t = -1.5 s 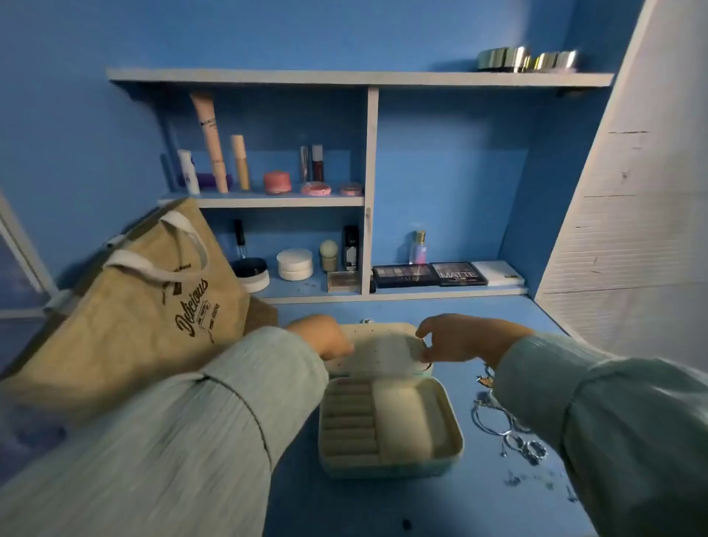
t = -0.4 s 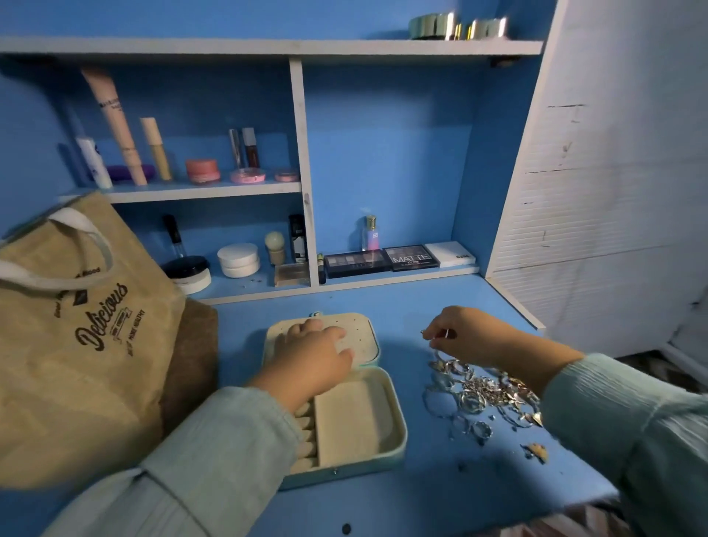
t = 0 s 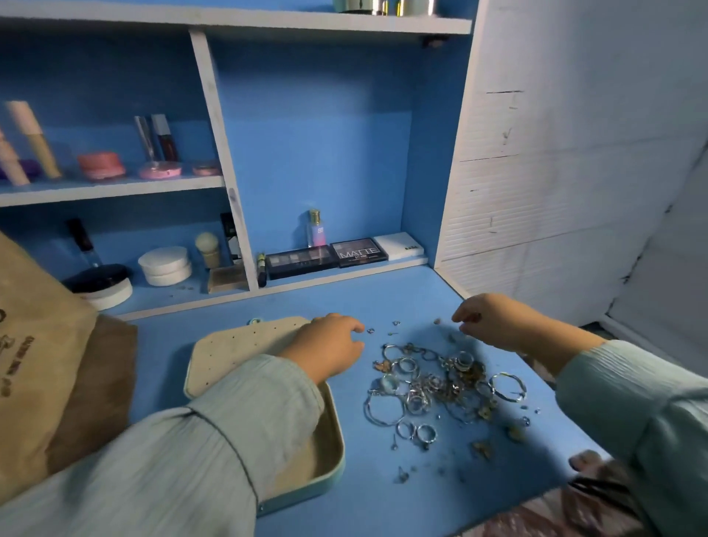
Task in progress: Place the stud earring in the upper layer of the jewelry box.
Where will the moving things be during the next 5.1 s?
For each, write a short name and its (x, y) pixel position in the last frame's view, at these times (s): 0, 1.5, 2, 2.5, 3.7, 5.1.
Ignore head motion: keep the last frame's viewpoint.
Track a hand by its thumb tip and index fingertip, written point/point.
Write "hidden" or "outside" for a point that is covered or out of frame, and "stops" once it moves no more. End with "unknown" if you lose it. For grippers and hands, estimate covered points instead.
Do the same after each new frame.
cream perforated earring panel of the jewelry box: (243, 352) (243, 352) (243, 352) (243, 352) (224, 359) (188, 365)
small silver stud earring: (371, 331) (370, 325) (347, 320) (231, 327) (187, 336) (177, 334)
left hand: (361, 336)/(363, 320) (370, 315)/(372, 321) (344, 309)/(343, 313) (230, 325)/(233, 324) (182, 335)/(185, 333) (182, 334)/(180, 332)
right hand: (463, 324)/(452, 317) (431, 331)/(425, 330) (400, 301)/(397, 306) (301, 326)/(297, 333) (250, 312)/(247, 321) (239, 295)/(233, 300)

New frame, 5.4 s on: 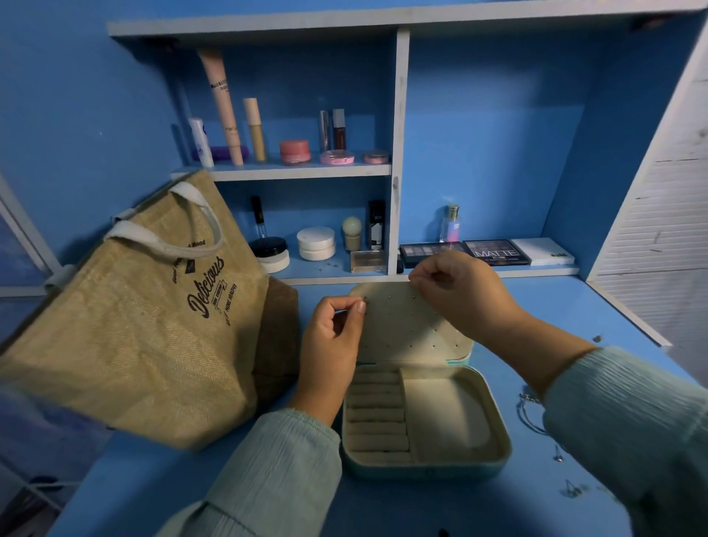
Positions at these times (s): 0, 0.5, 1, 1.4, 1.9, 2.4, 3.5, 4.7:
cream perforated earring panel of the jewelry box: (407, 326) (407, 326) (407, 326) (410, 330) (420, 360) (412, 367) (421, 366) (411, 369)
left hand: (362, 303)/(364, 301) (367, 302)/(371, 292) (366, 304)/(363, 293) (367, 307)/(364, 288) (363, 357)/(358, 352) (362, 362)/(351, 353) (358, 360)/(347, 353) (375, 375)/(369, 353)
right hand: (415, 276)/(410, 279) (415, 277)/(409, 279) (416, 275)/(407, 276) (414, 277)/(412, 283) (377, 332)/(375, 339) (359, 352)/(356, 355) (362, 346)/(356, 352) (461, 397)/(444, 376)

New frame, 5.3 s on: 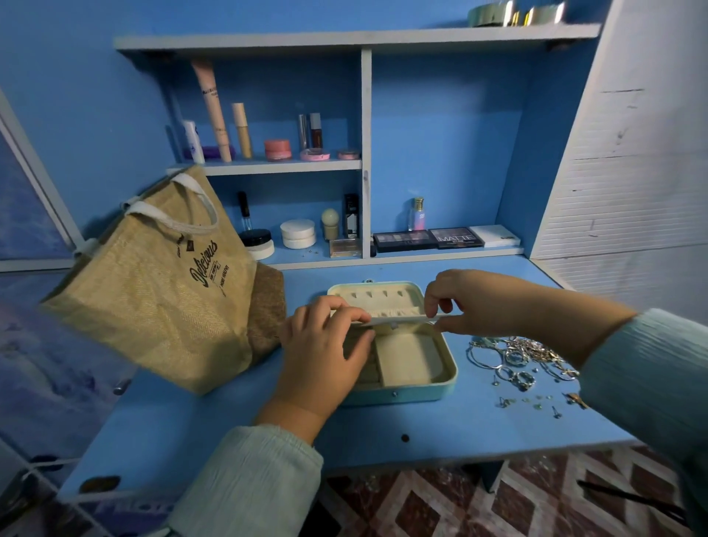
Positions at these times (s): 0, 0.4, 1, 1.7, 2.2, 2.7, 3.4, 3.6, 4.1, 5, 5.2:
cream perforated earring panel of the jewelry box: (396, 320) (414, 321) (373, 323) (373, 323) (373, 323) (373, 323) (373, 323) (373, 323) (373, 323) (373, 323) (373, 303)
small silver stud earring: hidden hidden (495, 297) (495, 297) (495, 297) hidden hidden hidden hidden (369, 285) (364, 275)
left hand: (370, 328)/(364, 317) (387, 329)/(396, 324) (513, 307)/(514, 304) (467, 297)/(472, 283) (471, 292)/(478, 284) (490, 288)/(486, 289) (485, 284)/(488, 288) (495, 284)/(508, 292) (473, 293)/(481, 298) (366, 283)/(368, 284) (366, 275)/(368, 274)
right hand: (429, 322)/(423, 315) (432, 320)/(428, 314) (565, 306)/(563, 312) (577, 307)/(556, 303) (575, 308)/(557, 307) (570, 316)/(556, 312) (567, 313)/(561, 316) (579, 301)/(572, 309) (509, 313)/(515, 319) (429, 310)/(432, 313) (416, 306)/(414, 307)

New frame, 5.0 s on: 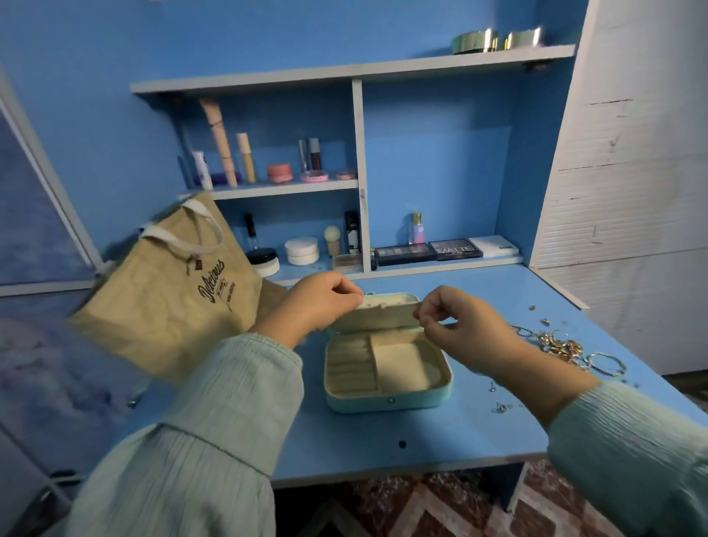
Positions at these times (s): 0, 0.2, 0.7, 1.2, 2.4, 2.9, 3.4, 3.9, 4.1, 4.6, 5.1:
cream perforated earring panel of the jewelry box: (376, 318) (370, 314) (365, 309) (371, 307) (377, 307) (376, 308) (376, 309) (377, 316) (379, 327) (381, 337) (388, 340)
small silver stud earring: (364, 296) (360, 286) (335, 278) (345, 301) (363, 298) (361, 297) hidden hidden hidden hidden hidden
left hand: (362, 295)/(364, 296) (362, 286)/(364, 285) (334, 275)/(338, 270) (346, 302)/(350, 297) (361, 298)/(349, 294) (357, 295)/(349, 292) (358, 300)/(347, 286) (354, 310)/(349, 307) (353, 322)/(347, 323) (351, 336)/(343, 338) (356, 336)/(345, 339)
right hand: (423, 319)/(424, 321) (410, 315)/(408, 316) (385, 299)/(383, 298) (389, 298)/(386, 298) (391, 300)/(390, 300) (389, 299)/(388, 297) (392, 300)/(390, 300) (390, 283)/(388, 287) (380, 296)/(376, 296) (360, 325)/(354, 328) (365, 335)/(359, 333)

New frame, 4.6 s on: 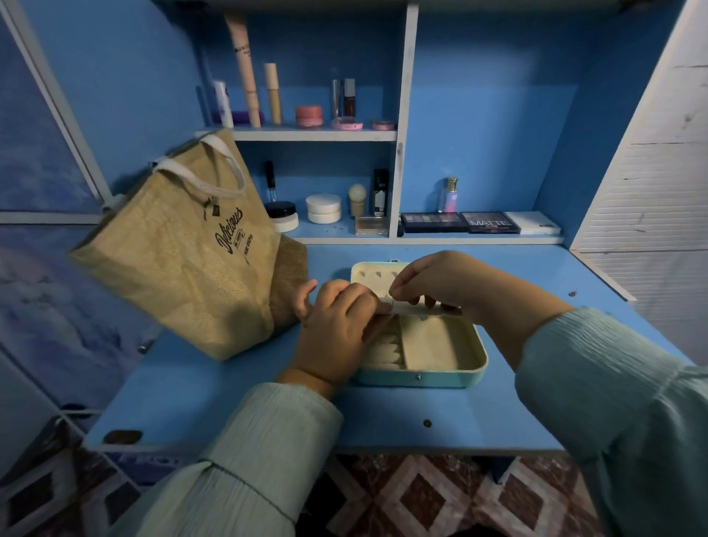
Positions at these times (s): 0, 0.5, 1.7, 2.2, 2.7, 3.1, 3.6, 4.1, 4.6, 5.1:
right hand: (392, 292)/(384, 294) (395, 304)/(391, 301) (395, 304)/(392, 307) (390, 302)/(390, 310) (390, 303)/(384, 310) (393, 299)/(387, 305) (389, 300)/(386, 307) (390, 300)/(389, 311) (389, 300)/(386, 309) (400, 291)/(395, 297)

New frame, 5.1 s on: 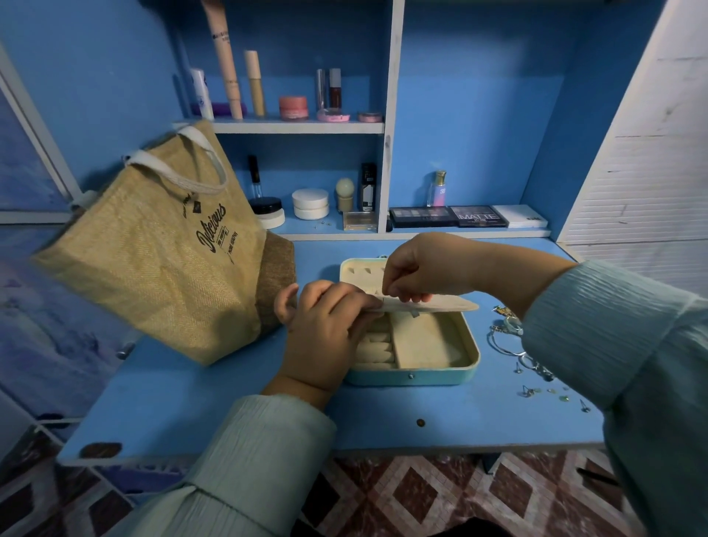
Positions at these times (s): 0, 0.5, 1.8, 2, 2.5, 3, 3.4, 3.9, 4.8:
cream perforated earring panel of the jewelry box: (415, 304) (406, 305) (391, 309) stops
left hand: (372, 299)/(373, 303) (384, 309)/(383, 304) (534, 340)/(537, 339) (568, 339)/(576, 331) (542, 363)/(554, 348) (509, 402)/(521, 395) (533, 389)/(534, 385) (512, 400)/(527, 402) (538, 360)/(530, 362)
right hand: (390, 289)/(385, 296) (434, 320)/(427, 309) (581, 336)/(588, 344) (618, 359)/(619, 368) (676, 394)/(658, 381) (674, 406)/(660, 404) (679, 405)/(662, 392) (684, 400)/(669, 396) (672, 402)/(663, 396)

